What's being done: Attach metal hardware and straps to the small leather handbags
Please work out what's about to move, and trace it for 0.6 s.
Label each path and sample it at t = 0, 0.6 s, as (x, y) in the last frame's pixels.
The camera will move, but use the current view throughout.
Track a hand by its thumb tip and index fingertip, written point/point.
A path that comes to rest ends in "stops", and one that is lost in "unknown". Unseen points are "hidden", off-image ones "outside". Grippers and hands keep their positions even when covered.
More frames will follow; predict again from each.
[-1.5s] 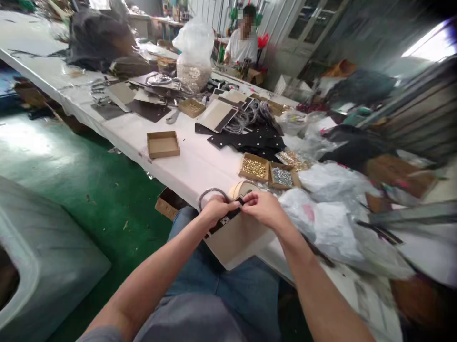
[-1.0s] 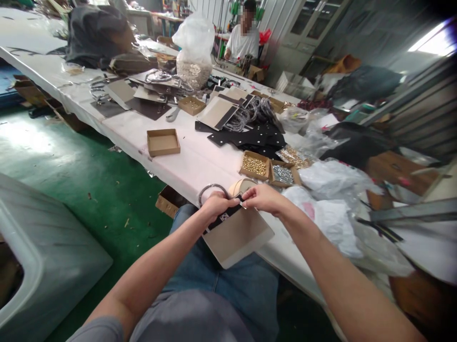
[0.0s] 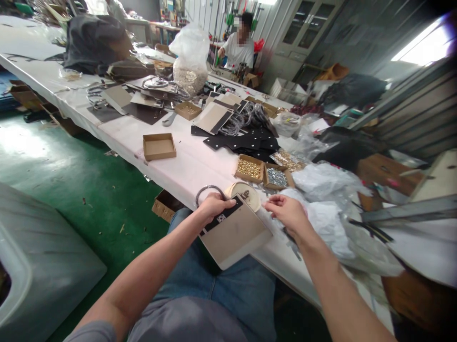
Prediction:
left hand: (240, 201)/(234, 206) (236, 195)/(231, 197)
right hand: (261, 202)/(268, 201) (254, 251)/(255, 250)

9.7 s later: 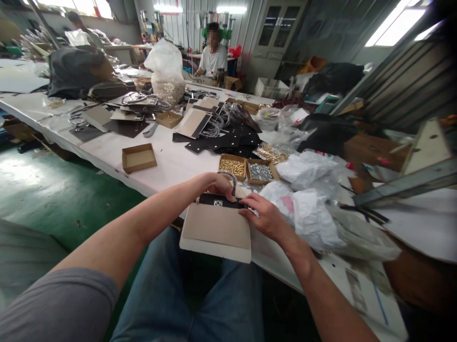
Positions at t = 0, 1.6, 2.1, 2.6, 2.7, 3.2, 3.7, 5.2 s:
black-handled pliers: hidden hidden hidden (295, 244) (295, 244) (295, 244) hidden (335, 228)
small silver metal clip: (249, 208) (243, 202) (239, 206) (237, 206) (237, 207) (238, 208) (239, 207) hidden
right hand: (242, 209)/(239, 203) (246, 204)/(244, 197) (239, 204)/(239, 201) (239, 205)/(237, 201) (240, 204)/(238, 199) (241, 207)/(237, 203) (242, 207)/(239, 203) (344, 232)/(344, 220)

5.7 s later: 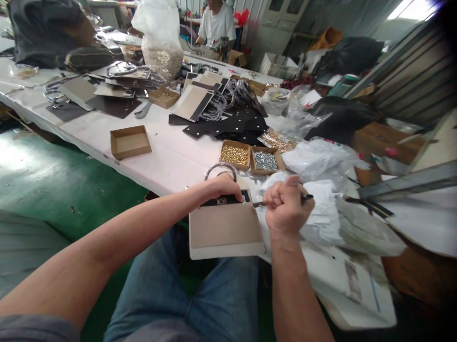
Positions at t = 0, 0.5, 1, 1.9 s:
black-handled pliers: (282, 201) (256, 190) (252, 197) (260, 212)
right hand: (297, 175)/(286, 203) (267, 170)/(262, 196) (271, 177)/(266, 202) (300, 208)/(277, 222)

